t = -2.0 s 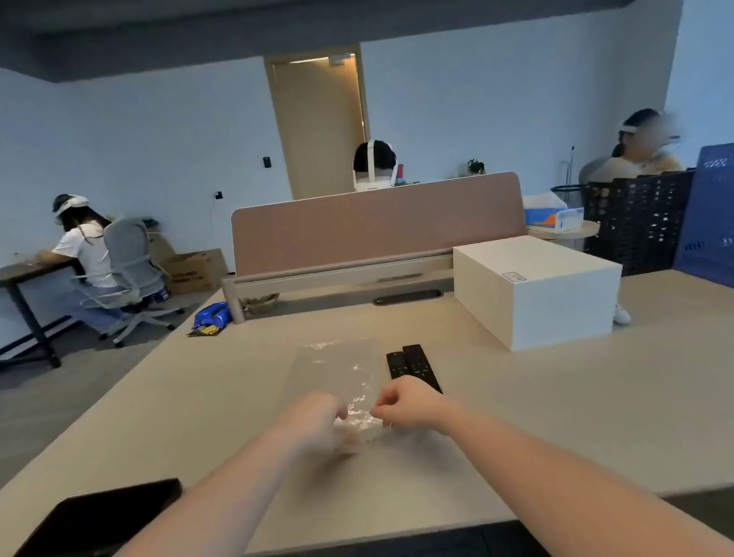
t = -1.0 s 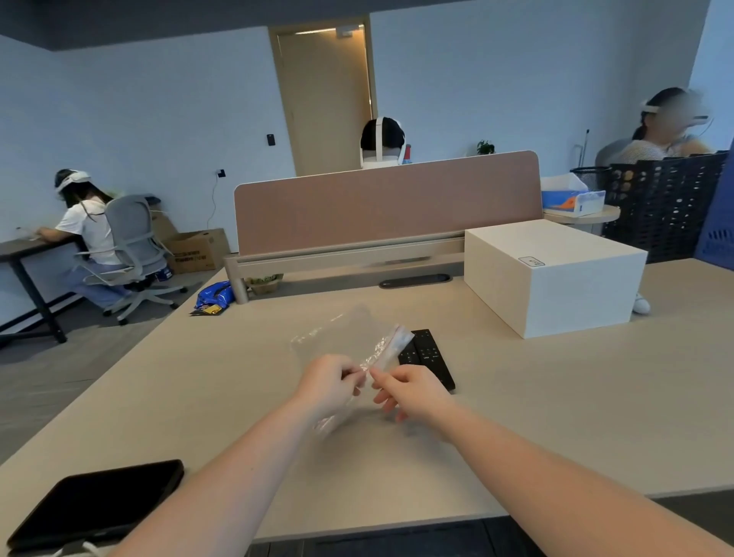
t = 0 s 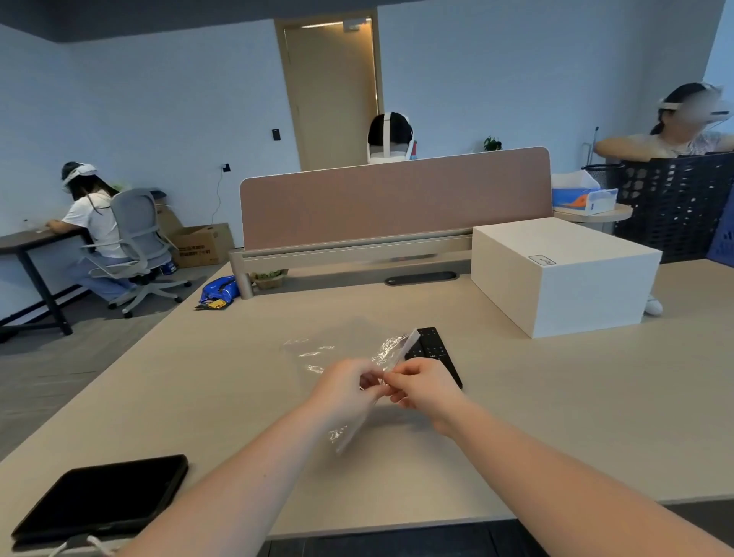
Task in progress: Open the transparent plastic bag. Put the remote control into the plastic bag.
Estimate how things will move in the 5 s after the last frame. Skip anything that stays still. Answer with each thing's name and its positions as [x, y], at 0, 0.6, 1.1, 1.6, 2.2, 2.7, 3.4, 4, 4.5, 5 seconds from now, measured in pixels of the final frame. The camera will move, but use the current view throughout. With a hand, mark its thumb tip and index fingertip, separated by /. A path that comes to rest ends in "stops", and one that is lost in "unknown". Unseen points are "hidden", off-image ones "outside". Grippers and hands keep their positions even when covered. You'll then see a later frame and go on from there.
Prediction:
transparent plastic zip bag: [350, 354] [352, 353] [363, 361] [375, 348] [358, 364] [354, 362] [346, 338] [368, 339] stops
shorter black remote control: [414, 350] [414, 350] [414, 350] [414, 350] [414, 350] [414, 356] [395, 356] [376, 366] [343, 350] [343, 348]
left hand: [393, 386]/[392, 383] [371, 372]/[373, 382] [351, 375]/[369, 373] [325, 360]/[346, 332] [336, 376]/[348, 365] [333, 398]/[358, 357] [334, 375]/[337, 326] [358, 392]/[366, 345] [358, 400]/[369, 358] [356, 401]/[366, 359]
right hand: [384, 376]/[383, 382] [379, 372]/[387, 381] [401, 383]/[401, 388] [413, 402]/[415, 405] [409, 389]/[426, 383] [428, 378]/[430, 378] [408, 368]/[406, 360] [369, 381]/[388, 388] [377, 388]/[369, 387] [367, 377]/[367, 373]

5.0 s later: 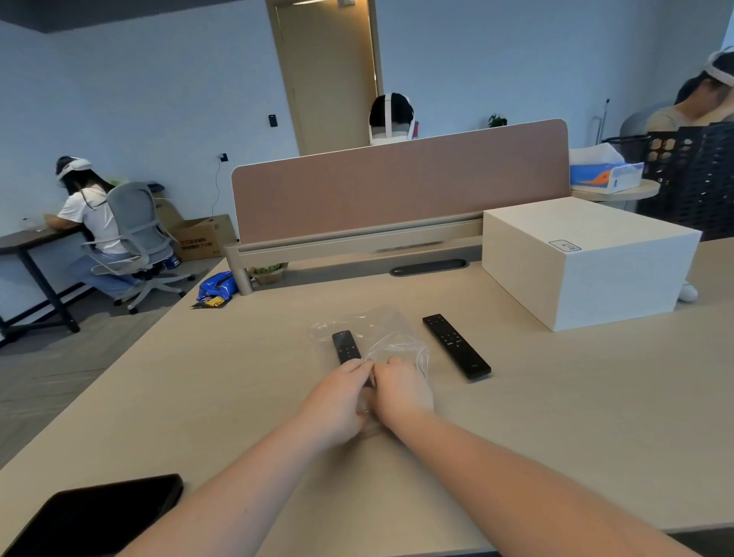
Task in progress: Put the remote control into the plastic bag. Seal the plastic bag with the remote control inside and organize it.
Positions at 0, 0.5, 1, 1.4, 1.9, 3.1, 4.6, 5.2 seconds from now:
transparent plastic zip bag: [373, 345] [377, 343] [380, 364] [380, 361] [380, 370] [371, 351] [375, 354] [381, 351]
longer black remote control: [456, 346] [456, 346] [454, 343] [456, 346] [423, 374] [376, 347] [372, 343] [372, 343]
left hand: [363, 408]/[373, 361] [361, 410]/[374, 355] [370, 408]/[374, 350] [358, 397]/[369, 344] [361, 399]/[358, 337] [351, 404]/[368, 340] [348, 403]/[375, 373] [352, 397]/[342, 404]
right hand: [375, 380]/[374, 375] [382, 379]/[376, 384] [455, 369]/[467, 347] [469, 362]/[469, 351] [442, 389]/[438, 375] [394, 381]/[391, 381] [420, 342]/[418, 339] [430, 352]/[432, 333]

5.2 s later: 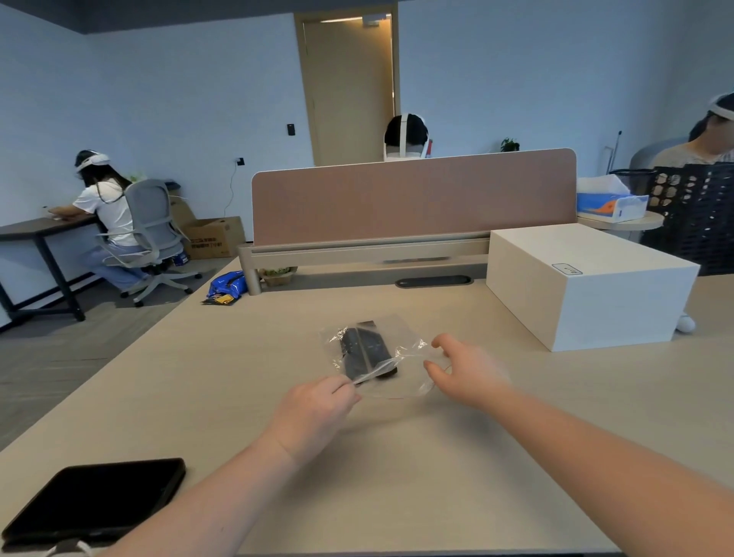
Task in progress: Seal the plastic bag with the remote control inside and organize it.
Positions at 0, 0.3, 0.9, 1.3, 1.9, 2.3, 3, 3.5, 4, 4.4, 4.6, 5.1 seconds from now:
transparent plastic zip bag: [384, 356] [384, 359] [386, 351] [387, 353] [388, 354] [379, 357] [392, 367] [392, 376] [392, 374] [405, 356] [427, 340] [469, 320]
shorter black remote control: [353, 355] [353, 355] [353, 355] [353, 355] [353, 355] [353, 355] [353, 355] [353, 355] [360, 354] [380, 335] [402, 319] [447, 299]
longer black remote control: [377, 349] [377, 349] [377, 349] [377, 349] [377, 349] [377, 349] [377, 349] [377, 349] [381, 350] [398, 334] [420, 320] [464, 300]
left hand: [354, 397]/[343, 404] [322, 422]/[338, 403] [352, 391]/[346, 399] [349, 391]/[348, 398] [345, 395]/[341, 405] [342, 398]/[340, 406] [345, 414]/[336, 425] [364, 432]/[334, 434] [374, 382]/[360, 373] [390, 360]/[378, 359] [412, 345]/[401, 346] [458, 322]/[445, 316]
right hand: [431, 360]/[433, 344] [464, 363]/[443, 352] [365, 399]/[360, 380] [363, 402]/[375, 409] [373, 397]/[380, 407] [411, 387]/[419, 399] [507, 433]/[498, 425] [494, 398]/[476, 393] [433, 375]/[440, 352] [456, 358]/[441, 339] [483, 346]/[466, 336] [523, 319]/[515, 315]

